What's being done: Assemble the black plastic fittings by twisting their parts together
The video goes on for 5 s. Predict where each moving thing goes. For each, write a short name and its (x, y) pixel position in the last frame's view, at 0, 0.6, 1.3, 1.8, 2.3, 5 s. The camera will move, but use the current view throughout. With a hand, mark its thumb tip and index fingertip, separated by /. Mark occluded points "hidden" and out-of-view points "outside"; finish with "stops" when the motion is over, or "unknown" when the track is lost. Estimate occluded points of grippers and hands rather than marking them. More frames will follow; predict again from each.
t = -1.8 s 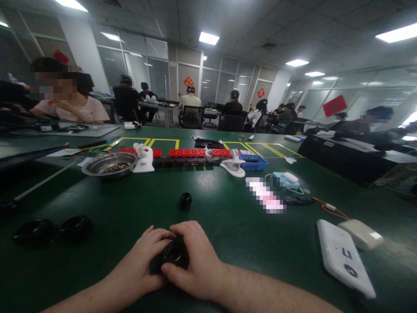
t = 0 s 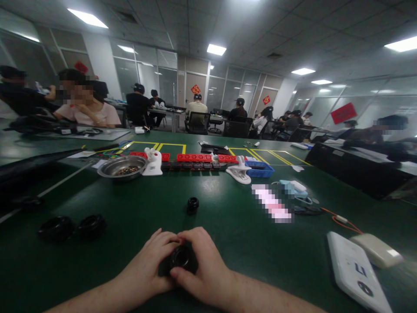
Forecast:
left hand: (176, 276)/(185, 252) (179, 278)/(185, 257) (177, 278)/(187, 253) (174, 276)/(185, 251) (176, 278)/(185, 254) (181, 285)/(185, 254)

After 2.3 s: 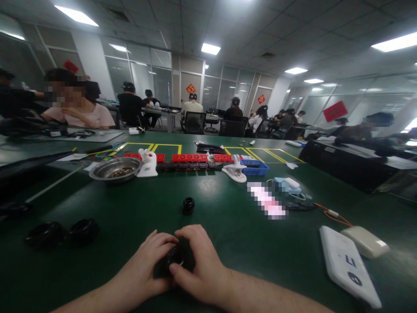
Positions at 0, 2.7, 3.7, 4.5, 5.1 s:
black plastic fitting: (175, 258) (172, 260) (171, 260) (168, 268) (175, 260)

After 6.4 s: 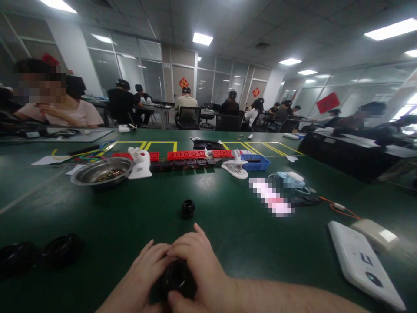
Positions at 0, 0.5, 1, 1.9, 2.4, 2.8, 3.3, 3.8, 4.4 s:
left hand: (164, 293)/(182, 259) (166, 290)/(182, 258) (165, 294)/(183, 259) (169, 295)/(180, 263) (172, 294)/(179, 264) (172, 292)/(178, 257) (170, 291)/(177, 258) (168, 291)/(179, 257) (165, 290)/(178, 256)
right hand: (172, 300)/(168, 260) (179, 294)/(169, 260) (176, 303)/(167, 264) (169, 304)/(166, 266) (165, 300)/(169, 256) (166, 299)/(166, 261) (174, 307)/(165, 265) (169, 301)/(167, 264) (173, 302)/(168, 264)

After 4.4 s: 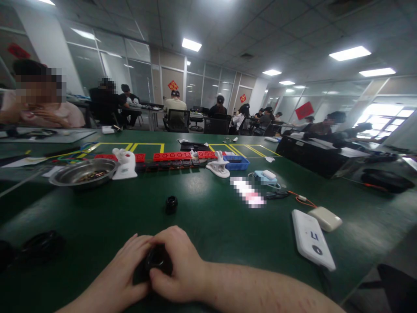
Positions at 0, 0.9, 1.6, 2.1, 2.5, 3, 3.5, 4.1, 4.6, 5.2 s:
right hand: (153, 275)/(149, 246) (143, 280)/(150, 245) (153, 276)/(148, 244) (149, 282)/(147, 245) (151, 276)/(148, 246) (147, 277)/(150, 243) (148, 280)/(145, 243) (152, 274)/(148, 245) (147, 276)/(153, 243) (157, 270)/(151, 244)

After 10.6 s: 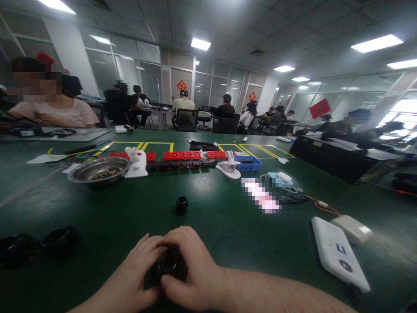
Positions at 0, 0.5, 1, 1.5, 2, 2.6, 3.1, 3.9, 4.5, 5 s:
black plastic fitting: (168, 264) (169, 262) (168, 263) (168, 263) (168, 265) (168, 264) (169, 262) (69, 282) outside outside
right hand: (168, 282)/(161, 248) (167, 276)/(163, 245) (161, 283)/(163, 244) (165, 282)/(163, 242) (169, 283)/(160, 248) (168, 277)/(160, 245) (160, 284)/(162, 243) (169, 267)/(167, 236) (177, 246)/(175, 226) (185, 201)/(190, 186)

